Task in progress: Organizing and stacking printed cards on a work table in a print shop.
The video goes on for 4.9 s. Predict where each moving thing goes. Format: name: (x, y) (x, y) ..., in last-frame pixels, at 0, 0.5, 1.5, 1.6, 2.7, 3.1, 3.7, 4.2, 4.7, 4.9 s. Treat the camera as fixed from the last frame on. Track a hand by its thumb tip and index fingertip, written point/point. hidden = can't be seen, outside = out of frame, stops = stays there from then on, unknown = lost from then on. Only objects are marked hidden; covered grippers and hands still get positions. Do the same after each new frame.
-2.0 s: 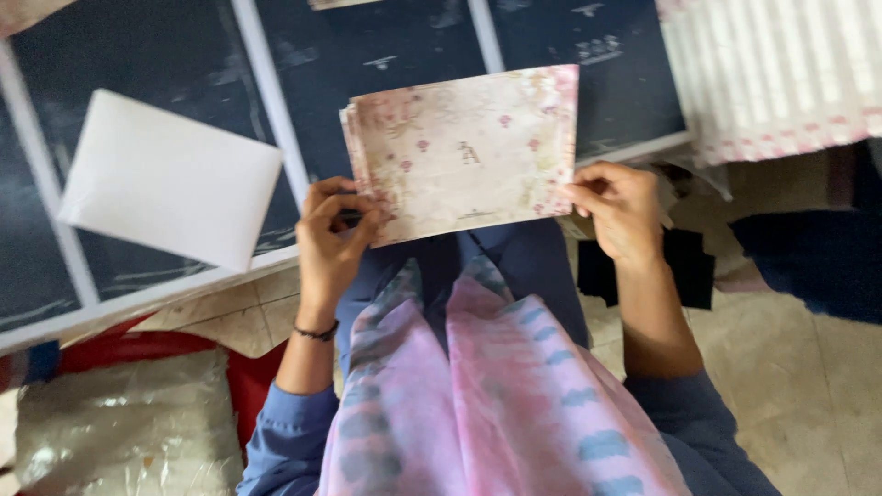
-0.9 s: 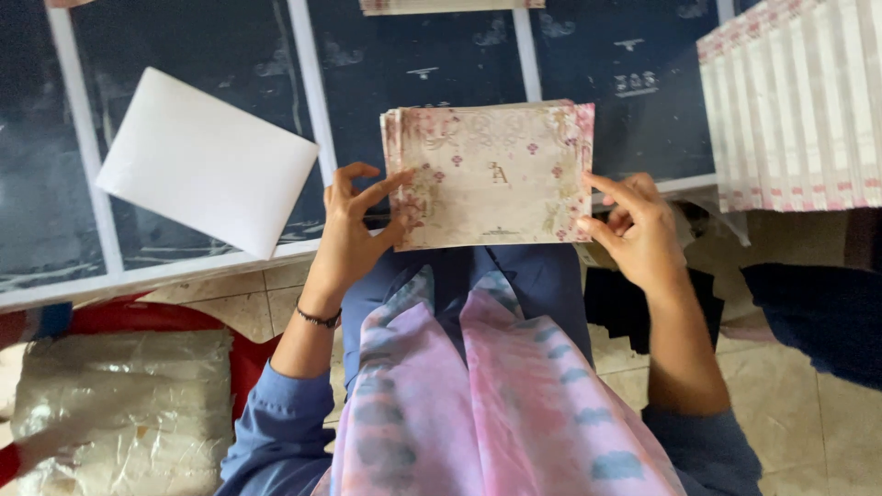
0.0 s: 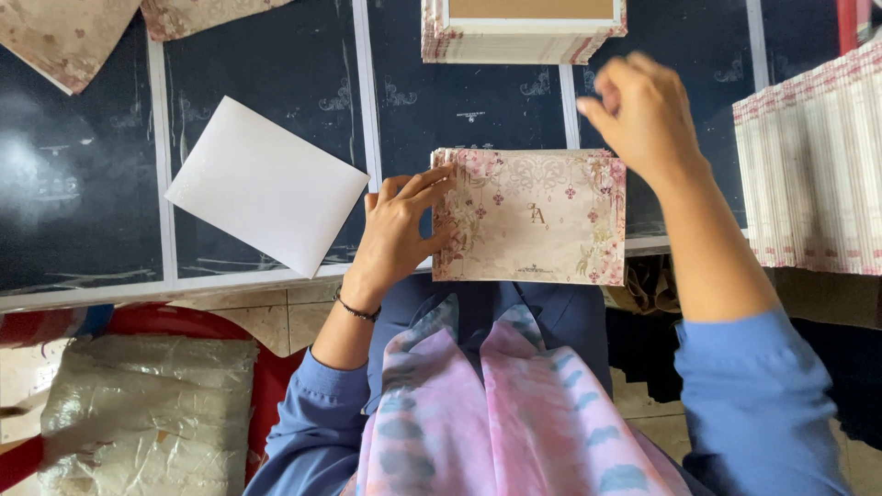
brown cardboard panel with white border: (531, 8) outside (557, 240) (544, 245) (525, 213) (523, 216) (523, 216) (523, 216) (523, 216) hidden
floral printed sheet with white back: (267, 186) (267, 186) (267, 186) (267, 186) (267, 186) (268, 178) (342, 190) (459, 128) (522, 154) (550, 204)
left hand: (448, 231)/(453, 180) (452, 230)/(453, 177) (436, 218)/(450, 190) (436, 222)/(447, 189) (158, 227)/(180, 187) (192, 205)/(198, 209) (219, 188)/(226, 184) (372, 198)/(364, 196) (396, 245)/(395, 205) (439, 241)/(429, 237)
right hand: (582, 106)/(602, 96) (551, 41)/(542, 10) (592, 271)/(588, 270) (570, 295)/(562, 293) (614, 228)/(627, 258) (648, 236)/(644, 234) (531, 253)/(547, 206) (553, 251)/(547, 244) (577, 249)/(590, 230) (632, 267)/(647, 255)

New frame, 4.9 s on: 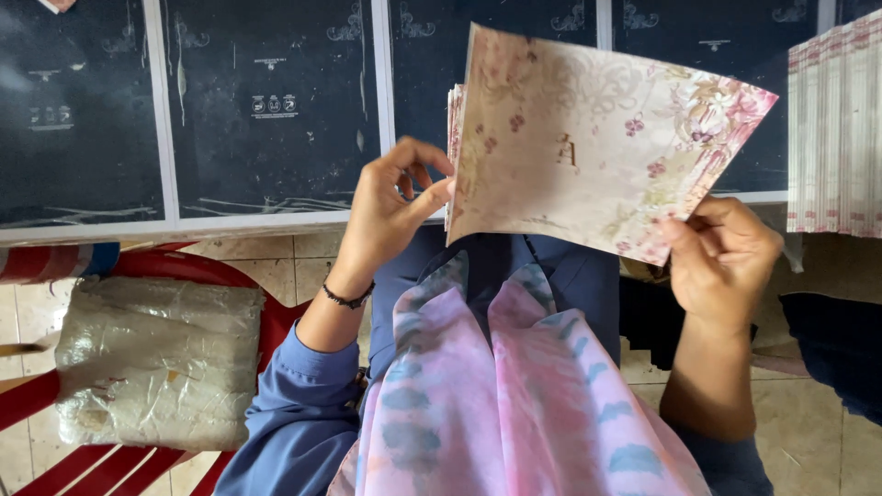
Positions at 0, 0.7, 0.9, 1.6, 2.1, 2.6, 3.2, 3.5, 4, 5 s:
floral printed sheet with white back: (579, 149) (562, 159) (560, 158) (560, 158) (560, 156) (556, 157) (551, 158) (557, 155) (554, 156) (551, 160)
left hand: (458, 181)/(447, 178) (462, 200)/(456, 193) (462, 201)/(452, 194) (464, 202)/(448, 197) (465, 202)/(446, 198) (464, 204)/(451, 155) (456, 183)/(462, 133) (457, 180)/(456, 132) (458, 184)/(459, 134) (460, 185)/(456, 122)
right hand: (664, 220)/(681, 208) (657, 207)/(666, 195) (653, 205)/(663, 193) (633, 197)/(655, 186) (631, 200)/(654, 191) (627, 201)/(640, 186) (634, 201)/(646, 169) (634, 187)/(642, 142) (635, 189)/(642, 146) outside

